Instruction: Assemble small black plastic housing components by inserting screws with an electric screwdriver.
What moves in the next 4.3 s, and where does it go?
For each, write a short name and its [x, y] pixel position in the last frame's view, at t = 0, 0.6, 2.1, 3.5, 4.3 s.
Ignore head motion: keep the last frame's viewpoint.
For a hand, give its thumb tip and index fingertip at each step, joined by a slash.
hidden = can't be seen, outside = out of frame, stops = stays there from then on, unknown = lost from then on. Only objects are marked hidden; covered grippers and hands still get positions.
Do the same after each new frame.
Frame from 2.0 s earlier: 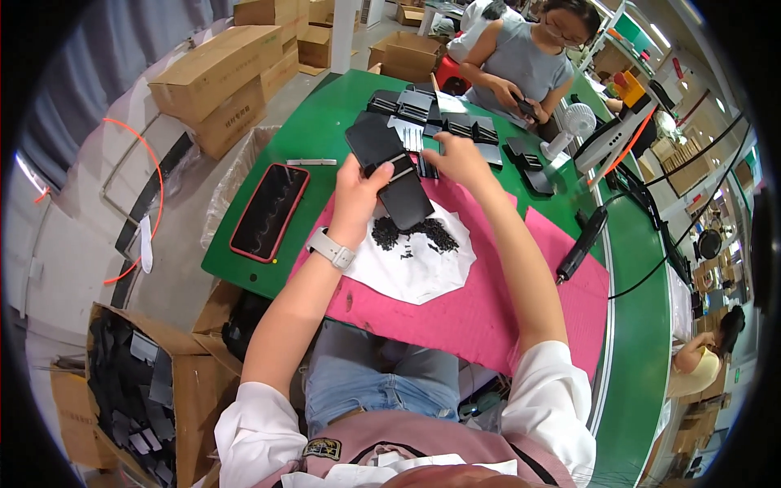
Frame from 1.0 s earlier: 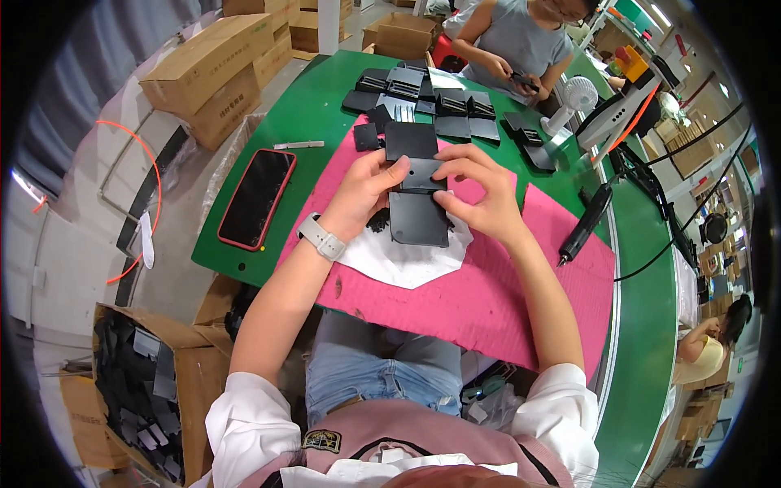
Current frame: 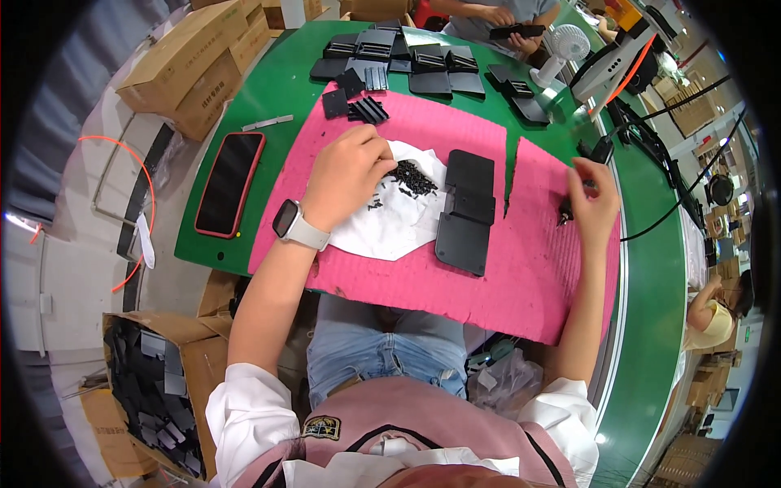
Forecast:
black electric screwdriver: [588, 178] [575, 151] [564, 114] [557, 116] [574, 126]
left hand: [389, 162]/[383, 158] [387, 153]/[385, 149] [449, 181]/[446, 174] [449, 203]/[440, 198] [427, 124]/[468, 150]
right hand: [571, 171]/[576, 161] [563, 142]/[567, 142] [598, 69]/[570, 50] [495, 145]/[483, 123] [593, 128]/[566, 89]

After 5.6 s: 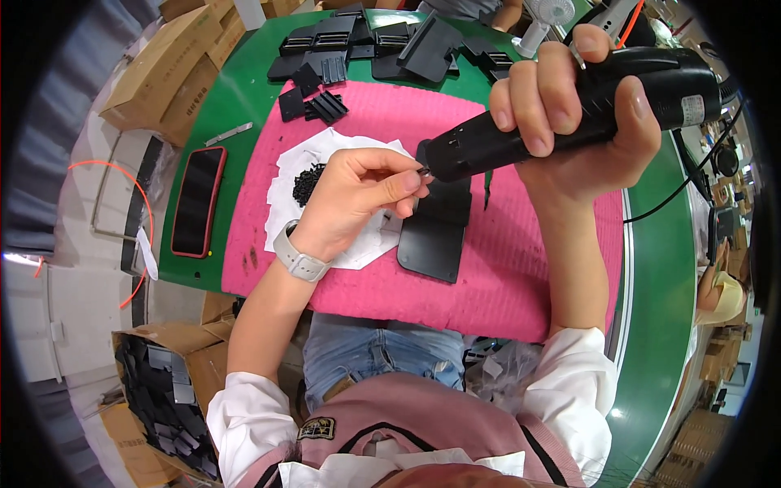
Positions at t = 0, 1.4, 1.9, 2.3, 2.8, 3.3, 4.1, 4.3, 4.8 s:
black plastic housing: [437, 217] [439, 211] [438, 210] [440, 211] [250, 297] hidden hidden hidden hidden
black electric screwdriver: [567, 112] [563, 132] [556, 137] [561, 156] [564, 173] [551, 173] [564, 166] stops
black plastic housing: [430, 49] [430, 49] [430, 49] [430, 49] hidden hidden [424, 49] [458, 38] [264, 104]
left hand: [413, 171]/[424, 174] [443, 219]/[445, 184] [440, 217]/[443, 184] [446, 218]/[444, 184] [287, 289]/[249, 265] [287, 461]/[283, 465] [243, 155]/[243, 148] [291, 102]/[294, 94] [230, 97]/[246, 87]
right hand: [645, 95]/[594, 47] [525, 133]/[515, 118] [512, 138]/[506, 122] [552, 137]/[526, 106] [556, 123]/[559, 118] [543, 131]/[549, 134] [437, 59]/[434, 36] [489, 34]/[496, 31] [305, 15]/[307, 9]

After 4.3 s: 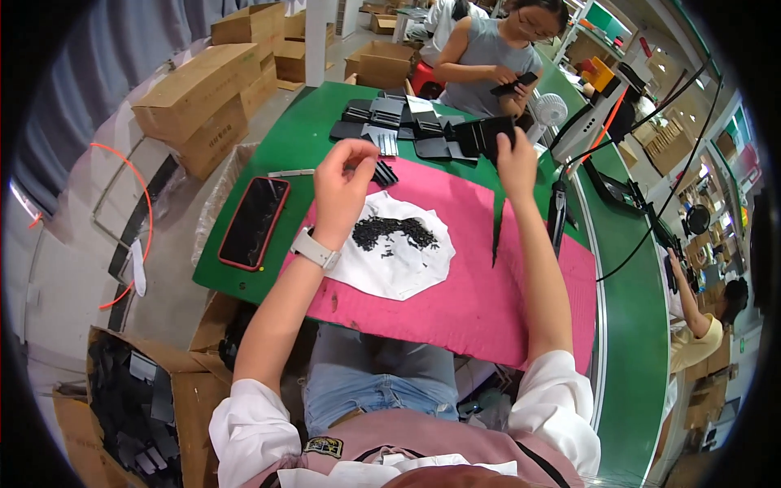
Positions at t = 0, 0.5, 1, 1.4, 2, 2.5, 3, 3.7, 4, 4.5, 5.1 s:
black plastic housing: [483, 135] [347, 156] [337, 171] [374, 193] [382, 195] [388, 190] [390, 191] [399, 200] [426, 230] [472, 258] [473, 260]
small black ribbed plastic clip: [387, 172] [387, 172] [393, 169] [420, 166] [403, 190] [393, 184] [397, 183] [404, 192] [431, 226] [474, 252] [477, 253]
left hand: [371, 160]/[374, 155] [329, 140]/[333, 137] [323, 146]/[331, 151] [363, 162]/[377, 170] [364, 165]/[381, 168] [359, 164]/[382, 165] [370, 165]/[385, 169] [390, 175]/[398, 174] [423, 219]/[423, 216] [402, 233]/[396, 226] [396, 207]/[387, 207]
right hand: [504, 133]/[508, 131] [407, 102]/[402, 95] [393, 181]/[393, 152] [423, 171]/[419, 160] [410, 175]/[416, 169] [406, 177]/[412, 177] [415, 171]/[414, 177] [416, 180]/[428, 160] [443, 218]/[438, 213] [485, 245]/[489, 257] [550, 219]/[565, 227]

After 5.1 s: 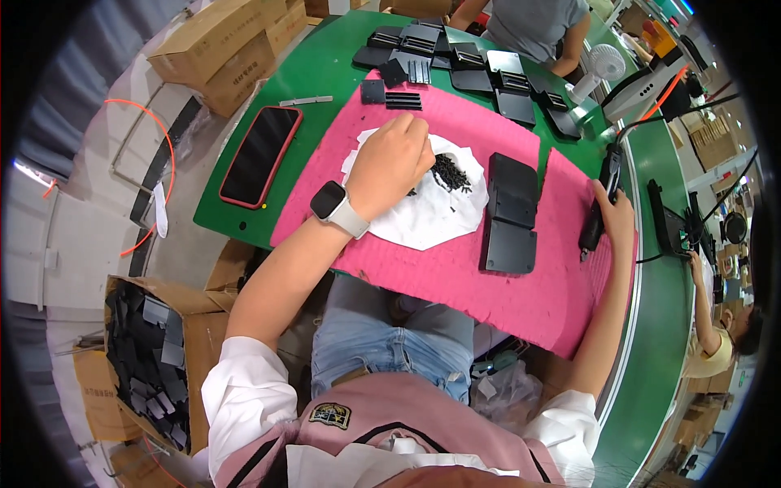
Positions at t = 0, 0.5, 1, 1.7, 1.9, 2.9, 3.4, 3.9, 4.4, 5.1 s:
black electric screwdriver: [603, 201] [629, 131] [646, 145] [645, 155] [648, 162] [648, 171] [663, 183] [620, 167] [629, 173] [629, 180]
left hand: [425, 143]/[415, 141] [473, 146]/[474, 150] [489, 172]/[489, 174] [470, 175]/[478, 186] [507, 221]/[490, 205] [499, 272]/[506, 219] [481, 160]/[495, 187] [493, 171]/[511, 187] [508, 197]/[510, 215] [503, 183]/[503, 227]
right hand: [598, 184]/[612, 196] [623, 107]/[604, 89] [674, 130]/[643, 96] [638, 131]/[606, 114] [614, 132]/[592, 120] [574, 148]/[568, 146] [677, 177]/[651, 149] [648, 170]/[621, 143] [674, 173]/[647, 147] [674, 172]/[652, 146]

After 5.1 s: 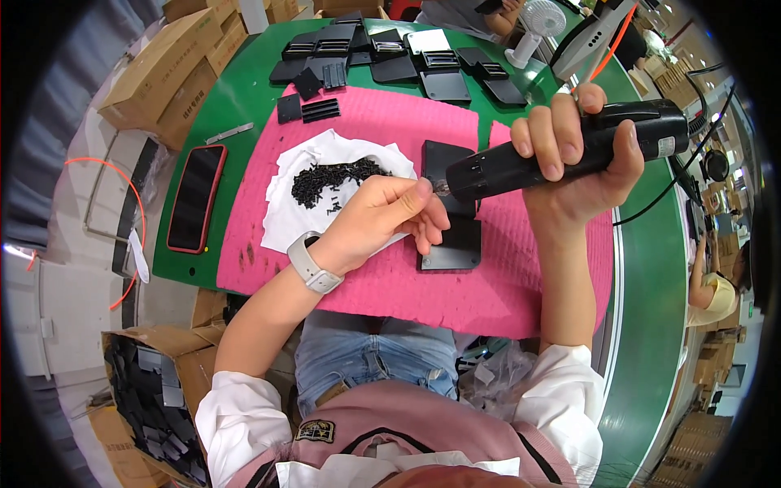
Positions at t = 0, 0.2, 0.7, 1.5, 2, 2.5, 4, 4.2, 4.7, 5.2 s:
black electric screwdriver: [567, 149] [568, 149] [556, 142] [478, 104] [469, 96] [576, 154] [573, 186] stops
black plastic housing: [450, 211] [450, 211] [450, 211] [451, 217] [450, 214] [452, 178] hidden hidden hidden hidden
small black ribbed plastic clip: [459, 207] [459, 207] [459, 207] [457, 204] [456, 201] [456, 187] hidden hidden hidden hidden
black plastic housing: hidden hidden hidden hidden hidden hidden hidden hidden [466, 60] [271, 125]
left hand: [425, 180]/[438, 226] [432, 187]/[441, 230] [434, 194]/[435, 225] [438, 215]/[425, 190] [438, 214]/[422, 194] [442, 204]/[434, 170] [258, 472]/[260, 467] [250, 444]/[253, 440] [166, 276]/[161, 267] [258, 109]/[266, 99]
right hand: [635, 125]/[597, 97] [634, 119]/[598, 95] [602, 95]/[575, 83] [426, 108]/[431, 104] [410, 118]/[421, 114] [569, 124]/[564, 113] [488, 154]/[482, 155] [435, 137]/[433, 128] [482, 76]/[481, 57] [328, 135]/[325, 113]

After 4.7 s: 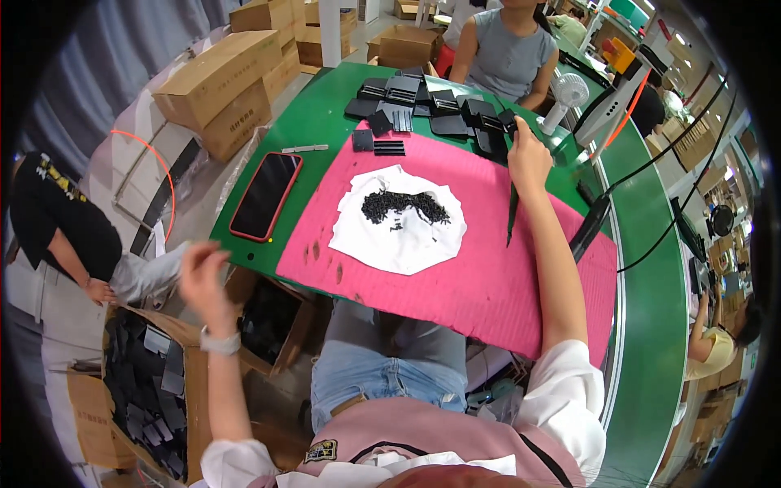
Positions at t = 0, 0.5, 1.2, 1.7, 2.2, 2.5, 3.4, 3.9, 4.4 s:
black electric screwdriver: [589, 228] [589, 228] [589, 228] [589, 228] [589, 228] [589, 228] [579, 230] [587, 151] [569, 157]
black plastic housing: [508, 124] [358, 148] [376, 157] [400, 179] [406, 190] [483, 219] [483, 238] stops
small black ribbed plastic clip: [389, 148] [389, 148] [433, 121] [409, 173] [413, 182] [491, 211] [488, 233] stops
left hand: [219, 255]/[216, 245] [350, 132]/[354, 126] [361, 131]/[376, 136] [388, 148]/[402, 155] [400, 158]/[410, 169] [410, 205]/[406, 186] [413, 181]/[411, 179] [463, 190]/[466, 184] [459, 196]/[462, 192]
right hand: [518, 139]/[519, 123] [407, 165]/[407, 148] [435, 138]/[435, 123] [426, 191]/[421, 171] [432, 201]/[428, 183] [502, 231]/[503, 215] [577, 207]/[587, 213] [622, 127]/[588, 91] [617, 143]/[581, 113]

